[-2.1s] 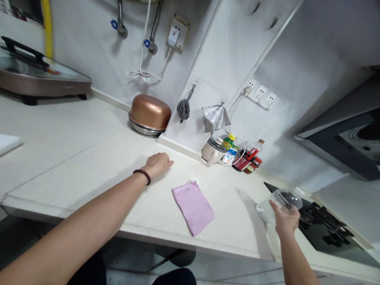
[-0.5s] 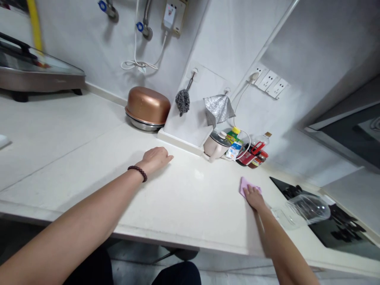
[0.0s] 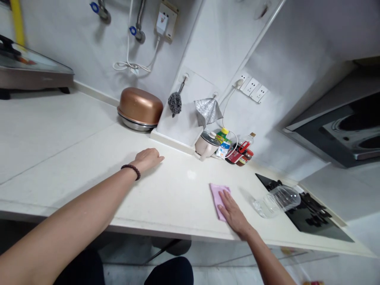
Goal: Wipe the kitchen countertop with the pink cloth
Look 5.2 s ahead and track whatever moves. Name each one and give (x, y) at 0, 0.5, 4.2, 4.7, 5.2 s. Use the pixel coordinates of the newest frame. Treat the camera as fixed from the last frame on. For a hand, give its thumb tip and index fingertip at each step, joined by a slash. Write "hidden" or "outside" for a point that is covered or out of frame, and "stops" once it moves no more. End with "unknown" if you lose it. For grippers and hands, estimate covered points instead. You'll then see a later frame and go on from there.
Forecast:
pink cloth: (221, 200) (224, 184) (215, 167) (204, 169) (231, 185)
left hand: (163, 158)/(156, 165) (166, 158)/(159, 164) (171, 165)/(164, 170) (166, 164)/(158, 169) (167, 163)/(159, 168)
right hand: (220, 209)/(220, 194) (219, 186)/(219, 182) (208, 168)/(206, 164) (202, 174)/(201, 168) (226, 191)/(223, 188)

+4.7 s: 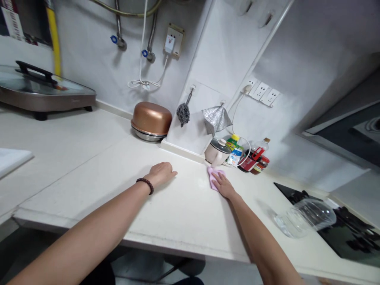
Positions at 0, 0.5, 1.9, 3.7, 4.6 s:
pink cloth: (216, 178) (246, 197) (243, 227) (209, 186) hidden
left hand: (176, 174)/(168, 180) (177, 173)/(169, 178) (177, 174)/(170, 179) (178, 171)/(171, 177) (169, 148)/(168, 158)
right hand: (214, 184)/(212, 178) (242, 204)/(237, 200) (240, 236)/(237, 218) (207, 192)/(204, 181) unknown

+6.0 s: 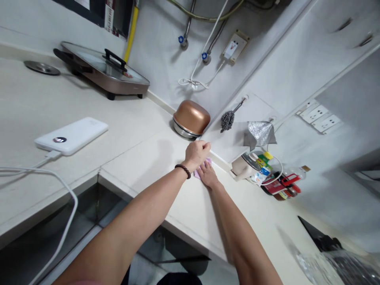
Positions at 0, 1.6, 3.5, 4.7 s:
pink cloth: (202, 168) (201, 181) (255, 202) (247, 217)
left hand: (210, 143)/(206, 154) (210, 152)/(207, 159) (223, 177)/(214, 182) (218, 172)/(210, 179)
right hand: (197, 169)/(197, 162) (191, 181)/(194, 172) (251, 205)/(250, 197) (245, 225)/(243, 211)

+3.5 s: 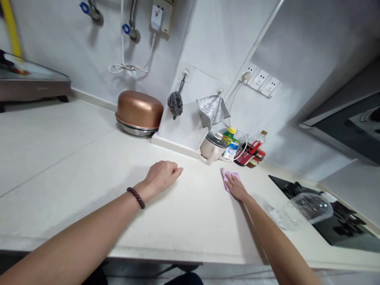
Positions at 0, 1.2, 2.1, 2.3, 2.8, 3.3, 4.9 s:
pink cloth: (229, 179) (222, 198) (193, 167) (188, 178) (179, 187) (176, 158) (151, 173)
left hand: (181, 169)/(171, 179) (175, 166)/(170, 175) (173, 164)/(168, 173) (173, 163)/(167, 171) (176, 168)/(173, 175) (170, 159)/(168, 166) (166, 155)/(164, 162)
right hand: (226, 183)/(225, 176) (220, 207)/(217, 192) (188, 171)/(189, 163) (184, 185)/(183, 173) (173, 195)/(171, 180) (170, 164)/(172, 156) (145, 181)/(145, 170)

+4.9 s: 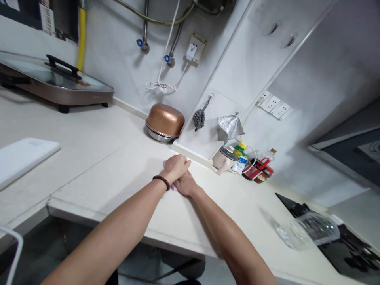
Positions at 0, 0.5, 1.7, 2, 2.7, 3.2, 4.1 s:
pink cloth: (173, 176) (175, 202) (170, 180) (175, 173) (140, 144) (178, 161) (119, 149)
left hand: (189, 161)/(186, 167) (187, 163)/(182, 171) (178, 176)/(174, 174) (179, 177)/(181, 170) (144, 148)/(140, 147) (178, 162)/(178, 160) (128, 151)/(125, 144)
right hand: (169, 182)/(168, 173) (184, 187)/(178, 180) (197, 175)/(193, 175) (196, 177)/(193, 177) (193, 177)/(188, 178) (192, 178)/(187, 179) (195, 177)/(191, 177)

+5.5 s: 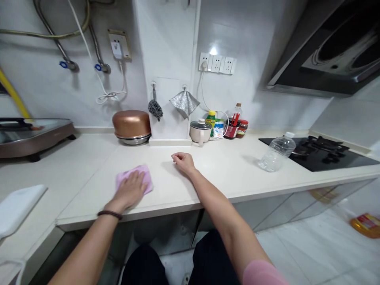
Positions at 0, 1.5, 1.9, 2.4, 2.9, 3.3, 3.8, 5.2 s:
pink cloth: (134, 180) (150, 166) (139, 167) (138, 166) (147, 165) (198, 166) (161, 153) (162, 156)
clear plastic bottle: (277, 153) (277, 153) (190, 157) (211, 150) (260, 154) stops
left hand: (145, 183)/(143, 174) (170, 169)/(155, 160) (156, 165)/(141, 161) (156, 162)/(145, 160) (158, 163)/(153, 158) (208, 168)/(206, 162) (169, 153)/(168, 149) (173, 156)/(170, 152)

